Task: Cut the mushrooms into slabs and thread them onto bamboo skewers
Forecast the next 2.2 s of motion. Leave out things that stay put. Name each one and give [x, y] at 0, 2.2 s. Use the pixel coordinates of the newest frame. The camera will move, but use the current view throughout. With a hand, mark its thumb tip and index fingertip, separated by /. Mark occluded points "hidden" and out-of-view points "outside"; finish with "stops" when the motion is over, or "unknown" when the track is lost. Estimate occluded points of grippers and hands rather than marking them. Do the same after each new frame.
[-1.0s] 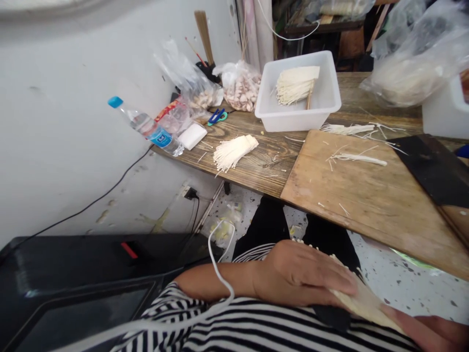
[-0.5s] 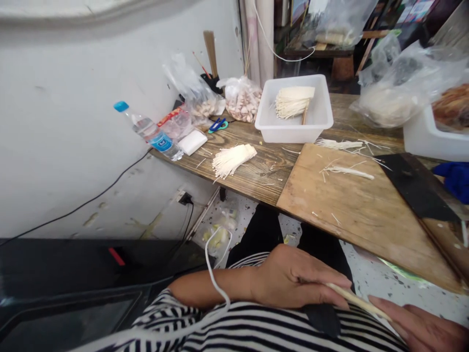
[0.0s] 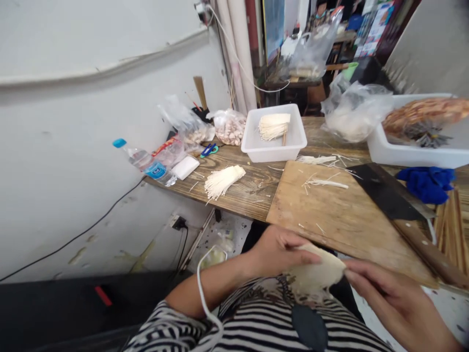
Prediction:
flat slab of enoki mushrooms: [317, 271] [298, 205]
left hand: [322, 260]/[320, 258] [337, 224]/[319, 195]

